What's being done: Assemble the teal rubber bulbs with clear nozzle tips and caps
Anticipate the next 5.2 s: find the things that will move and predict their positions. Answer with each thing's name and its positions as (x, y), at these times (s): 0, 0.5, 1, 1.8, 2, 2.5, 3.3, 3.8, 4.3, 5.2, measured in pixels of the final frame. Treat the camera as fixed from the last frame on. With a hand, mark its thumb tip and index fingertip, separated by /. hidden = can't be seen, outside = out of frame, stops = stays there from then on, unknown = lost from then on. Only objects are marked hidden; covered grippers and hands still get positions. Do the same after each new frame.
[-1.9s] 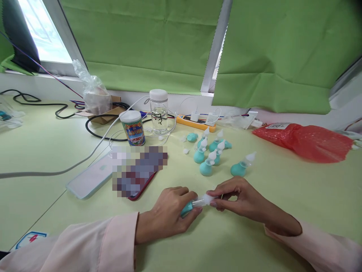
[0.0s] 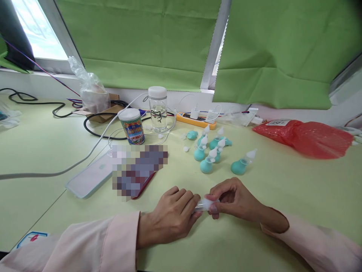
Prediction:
teal rubber bulb with clear collar: (189, 211) (186, 217) (187, 215) (179, 143) (177, 139) (176, 141) (176, 141) (173, 141) (163, 141) (163, 141)
translucent white nozzle tip: (208, 204) (210, 197) (208, 195) (191, 125) (177, 125) (178, 128) (178, 128) hidden hidden hidden
left hand: (202, 212)/(202, 203) (206, 205)/(211, 218) (204, 203)/(205, 217) (186, 186)/(181, 163) (190, 198)/(194, 179) (188, 199)/(196, 185) (222, 218)/(228, 197) (208, 202)/(209, 204) (204, 200)/(213, 201) (194, 188)/(197, 184)
right hand: (211, 215)/(212, 210) (212, 200)/(202, 197) (208, 197)/(204, 202) (188, 123)/(191, 136) (177, 123)/(184, 130) (184, 121)/(183, 120) (220, 137)/(215, 132) (191, 147)/(188, 143) (198, 150)/(195, 146) (201, 150)/(195, 146)

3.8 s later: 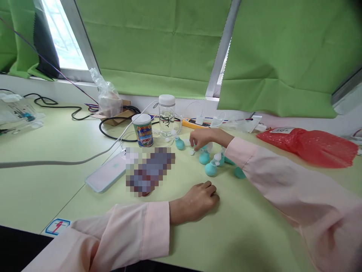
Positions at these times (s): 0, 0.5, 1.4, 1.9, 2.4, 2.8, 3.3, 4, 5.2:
teal rubber bulb with clear collar: (180, 144) (171, 144) stops
clear plastic nozzle collar: hidden hidden hidden (200, 118) (203, 183) (201, 186) stops
left hand: (212, 202)/(213, 204) (209, 199)/(217, 201) (199, 187)/(202, 184) (198, 186)/(199, 183) (194, 183)/(193, 180) (197, 187)/(198, 184) (198, 186)/(201, 185) (193, 189)/(206, 181) (201, 184)/(202, 178)
right hand: (196, 150)/(193, 147) (203, 154)/(200, 150) (206, 153)/(200, 150) (200, 126)/(200, 119) (200, 186)/(203, 183) (197, 192)/(195, 184) (196, 192)/(194, 183) (198, 189)/(195, 183) (197, 192)/(192, 184)

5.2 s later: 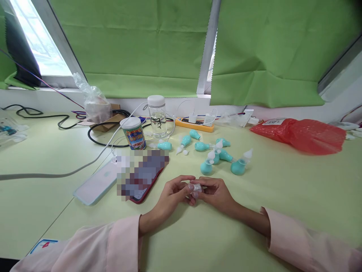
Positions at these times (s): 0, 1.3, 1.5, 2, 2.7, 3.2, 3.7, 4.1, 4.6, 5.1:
clear plastic nozzle collar: (196, 188) (189, 190) (190, 185) (187, 180) (182, 184) (186, 195) (184, 191) (184, 193) (181, 183) (184, 177)
teal rubber bulb: (223, 143) (223, 143) (221, 137) (203, 188) (200, 191) (201, 198) (198, 194) (197, 196) (196, 195) (177, 193)
left hand: (196, 187)/(198, 180) (196, 190)/(198, 189) (196, 189)/(197, 179) (193, 183)/(193, 180) (188, 180)/(183, 185) (187, 181)/(179, 201) (186, 180)/(177, 197) (188, 182)/(180, 201) (192, 187)/(189, 185) (188, 181)/(190, 184)
right hand: (193, 195)/(188, 187) (230, 146)/(218, 136) (225, 142)/(220, 135) (210, 196)/(211, 177) (202, 200)/(210, 187) (195, 203)/(198, 192) (186, 204)/(192, 186) (186, 206)/(190, 196) (191, 210)/(189, 189) (196, 155)/(189, 150)

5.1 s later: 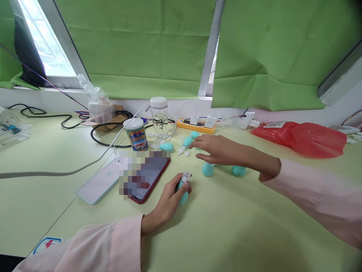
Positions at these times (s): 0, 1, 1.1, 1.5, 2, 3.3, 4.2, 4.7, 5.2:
clear plastic nozzle collar: (186, 178) (190, 185) (190, 185) (190, 185) (186, 181) (190, 192) (198, 143) hidden hidden
teal rubber bulb: (182, 193) (182, 198) (182, 198) (181, 198) (179, 195) (179, 200) (197, 151) stops
translucent white nozzle tip: hidden hidden hidden hidden hidden (198, 187) (200, 138) hidden hidden
left hand: (190, 181)/(192, 185) (195, 188)/(192, 187) (195, 189)/(192, 187) (194, 189)/(192, 188) (192, 184)/(189, 182) (194, 196)/(197, 189) (188, 193)/(193, 187) (187, 196)/(194, 193) (187, 198)/(195, 197)
right hand: (199, 156)/(191, 151) (188, 158)/(183, 156) unknown

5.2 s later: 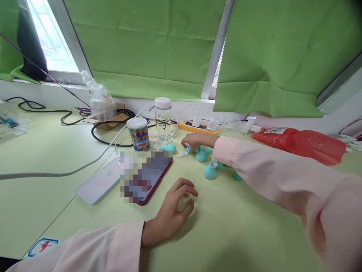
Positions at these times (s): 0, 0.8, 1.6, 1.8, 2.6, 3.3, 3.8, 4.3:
teal bulb with white nozzle: hidden (192, 152) (171, 175) (171, 174) (191, 178) (184, 178) stops
clear plastic nozzle collar: hidden hidden hidden hidden (187, 140) (216, 204) (207, 187) (202, 193)
left hand: (191, 201)/(199, 200) (192, 202)/(199, 202) (189, 204)/(202, 195) (186, 203)/(197, 195) (201, 221)/(205, 207) (201, 197)/(204, 200) (198, 195)/(201, 192) (198, 194)/(196, 191)

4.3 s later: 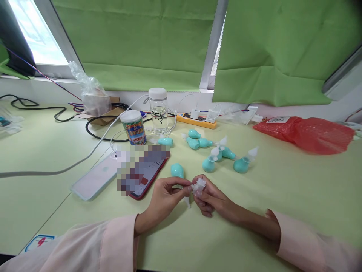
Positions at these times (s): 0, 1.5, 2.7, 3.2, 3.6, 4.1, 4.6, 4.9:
clear plastic nozzle collar: (199, 187) (205, 185) (194, 188) (192, 185) (189, 184) (195, 187) (199, 195) (199, 195)
teal rubber bulb: (194, 134) (194, 134) (194, 134) (198, 138) hidden (220, 186) (218, 200) (218, 202)
left hand: (194, 188)/(193, 185) (194, 200)/(203, 183) (194, 194)/(194, 183) (192, 192)/(193, 181) (191, 189)/(189, 181) (194, 190)/(198, 182) (199, 193)/(198, 192) (201, 194)/(198, 194)
right hand: (196, 190)/(195, 190) (198, 188)/(201, 190) (203, 145)/(204, 139) unknown

